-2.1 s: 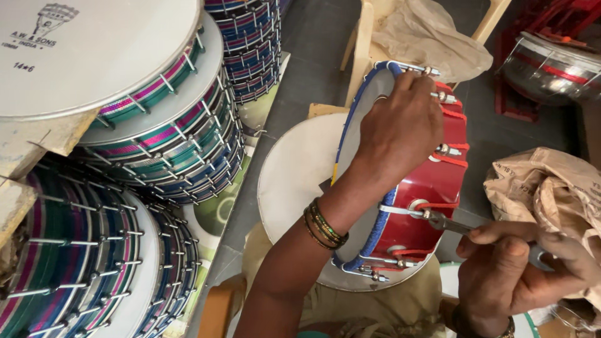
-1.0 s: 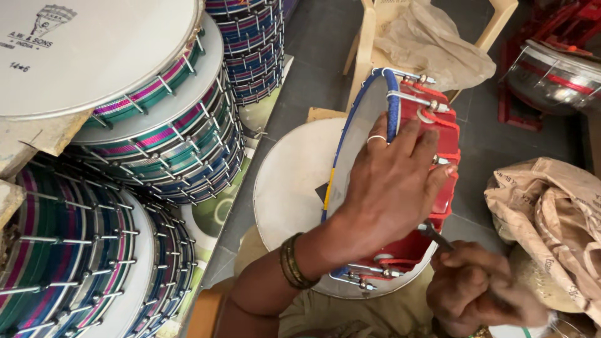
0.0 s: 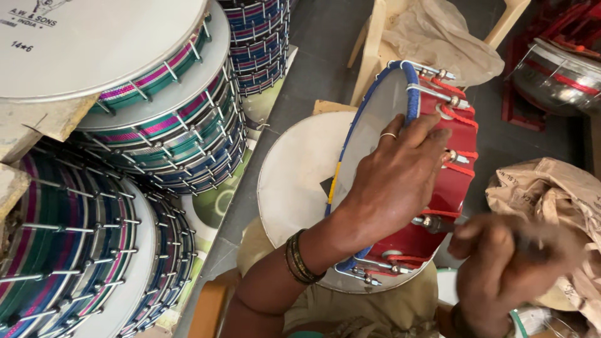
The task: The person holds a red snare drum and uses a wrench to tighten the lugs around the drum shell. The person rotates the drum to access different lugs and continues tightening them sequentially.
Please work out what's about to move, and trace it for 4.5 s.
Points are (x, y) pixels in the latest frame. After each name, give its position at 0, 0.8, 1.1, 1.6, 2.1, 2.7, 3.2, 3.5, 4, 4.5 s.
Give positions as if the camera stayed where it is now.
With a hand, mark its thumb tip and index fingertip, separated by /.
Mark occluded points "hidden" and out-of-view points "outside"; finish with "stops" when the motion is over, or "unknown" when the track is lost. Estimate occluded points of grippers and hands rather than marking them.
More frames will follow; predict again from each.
metal wrench: (488, 236) (485, 224) (522, 229) (494, 233) (470, 267) (513, 274) (481, 230) (516, 245) (486, 217) (458, 259)
right hand: (497, 223)/(529, 214) (505, 210)/(517, 197) (546, 229)/(539, 230) (506, 222)/(534, 220) (511, 293)/(504, 284) (525, 272)/(517, 263) (495, 220)/(528, 212) (523, 236)/(520, 238) (498, 206)/(530, 187) (468, 275)/(468, 266)

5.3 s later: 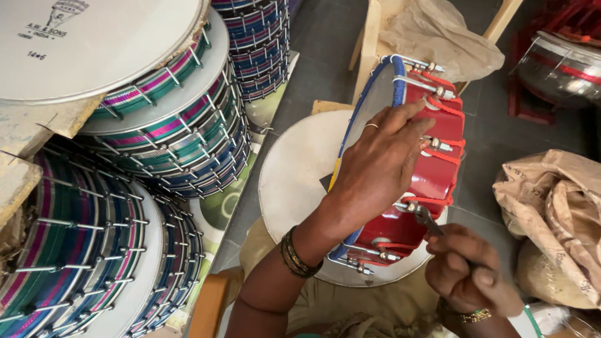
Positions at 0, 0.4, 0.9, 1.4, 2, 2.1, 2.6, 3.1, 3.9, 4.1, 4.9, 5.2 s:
metal wrench: (451, 246) (463, 185) (475, 239) (508, 264) (485, 200) (509, 237) (463, 195) (469, 250) (476, 240) (472, 195) (467, 194) (511, 266)
left hand: (420, 146)/(428, 122) (422, 153)/(431, 128) (420, 149)/(432, 124) (425, 152)/(434, 129) stops
right hand: (466, 245)/(498, 238) (482, 161)/(497, 137) (479, 236)/(478, 222) (495, 253)/(496, 244) (508, 192)/(524, 177) (520, 238)/(543, 230) (482, 179)/(497, 162) (475, 246)/(503, 236) (482, 228)/(509, 217) (481, 177)/(499, 158) (473, 178)/(496, 155) (505, 252)/(555, 245)

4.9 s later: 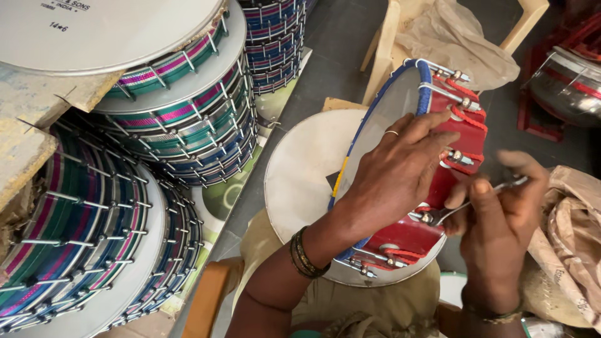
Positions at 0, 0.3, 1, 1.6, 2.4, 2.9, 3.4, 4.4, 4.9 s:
red snare drum with blue rim: (408, 168) (407, 169) (407, 171) (408, 170) (410, 169) (414, 171) (415, 179) (385, 190) (389, 187)
metal wrench: (476, 200) (516, 273) (509, 236) (492, 213) (518, 241) (486, 211) (519, 234) (467, 209) (461, 242)
left hand: (437, 156)/(453, 134) (436, 156)/(451, 135) (438, 156)/(452, 135) (436, 159)/(453, 136) (438, 155)/(454, 134) (440, 163)/(459, 140) (447, 167)/(445, 147) (383, 222)/(380, 209) (384, 222)/(383, 209)
right hand: (484, 184)/(508, 164) (510, 259)/(562, 254) (505, 230)/(543, 216) (501, 208)/(536, 191) (513, 232)/(559, 219) (486, 197)/(512, 183) (525, 216)/(559, 210) (472, 197)/(502, 175) (467, 222)/(505, 203)

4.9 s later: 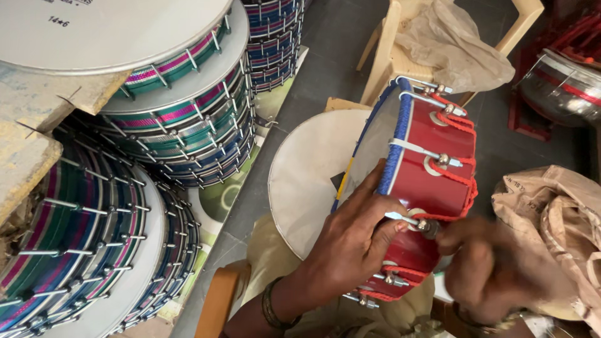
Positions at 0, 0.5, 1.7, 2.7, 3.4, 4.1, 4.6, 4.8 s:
metal wrench: (479, 244) (516, 278) (525, 265) (483, 245) (481, 252) (482, 253) (502, 251) (488, 234)
left hand: (401, 224)/(400, 212) (399, 228)/(398, 217) (394, 233)/(396, 223) (391, 234)/(394, 224) (394, 235)/(398, 225) stops
right hand: (484, 224)/(525, 205) (506, 267)/(546, 250) (510, 245)/(567, 229) (477, 229)/(522, 204) (469, 233)/(510, 222) (472, 235)/(511, 223) (481, 235)/(528, 219) (473, 215)/(506, 189)

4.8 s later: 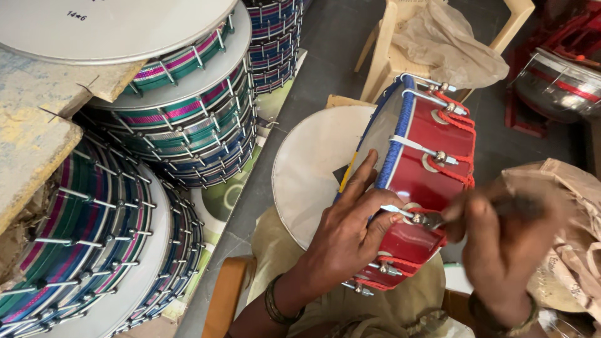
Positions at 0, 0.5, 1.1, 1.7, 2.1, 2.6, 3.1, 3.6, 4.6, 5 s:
red snare drum with blue rim: (406, 183) (407, 182) (408, 185) (408, 184) (409, 185) (412, 190) (405, 194) (397, 190) stops
metal wrench: (484, 212) (501, 247) (487, 202) (467, 186) (479, 228) (468, 217) (499, 230) (485, 236) (476, 182) (482, 218)
left hand: (397, 213)/(398, 203) (397, 211)/(398, 200) (398, 211)/(399, 200) (399, 212)/(400, 199) (399, 211)/(401, 200) (399, 220)/(401, 180) (393, 185)/(411, 174) (386, 202)/(405, 191) (385, 209)/(404, 199) (384, 206)/(401, 198)
right hand: (469, 195)/(499, 169) (481, 231)/(528, 218) (484, 194)/(520, 164) (465, 168)/(487, 137) (476, 210)/(517, 195) (472, 200)/(501, 185) (505, 225)/(541, 200) (480, 233)/(522, 224) (485, 158)/(503, 132) (488, 210)/(537, 186)

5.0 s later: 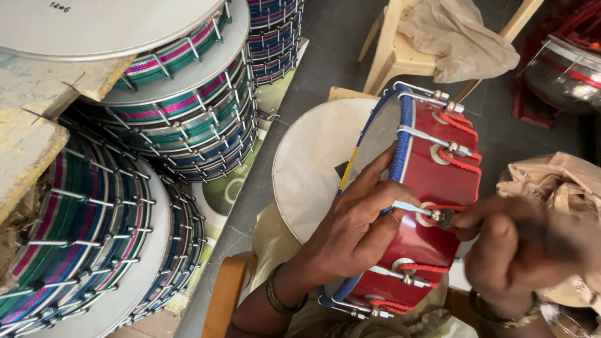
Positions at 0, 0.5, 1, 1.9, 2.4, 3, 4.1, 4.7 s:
red snare drum with blue rim: (404, 199) (400, 200) (399, 202) (400, 204) (398, 206) stops
metal wrench: (498, 228) (527, 245) (489, 189) (526, 247) (495, 203) (482, 197) (501, 231) (507, 272)
left hand: (391, 213)/(410, 205) (387, 217)/(407, 206) (389, 220)/(408, 209) (388, 220)/(407, 209) (387, 225)/(405, 212) (386, 230)/(405, 216) stops
right hand: (504, 220)/(561, 196) (500, 217)/(549, 180) (492, 177)/(526, 134) (505, 219)/(562, 190) (492, 191)/(529, 152) (487, 177)/(510, 144) (499, 213)/(534, 179) (487, 232)/(534, 207)

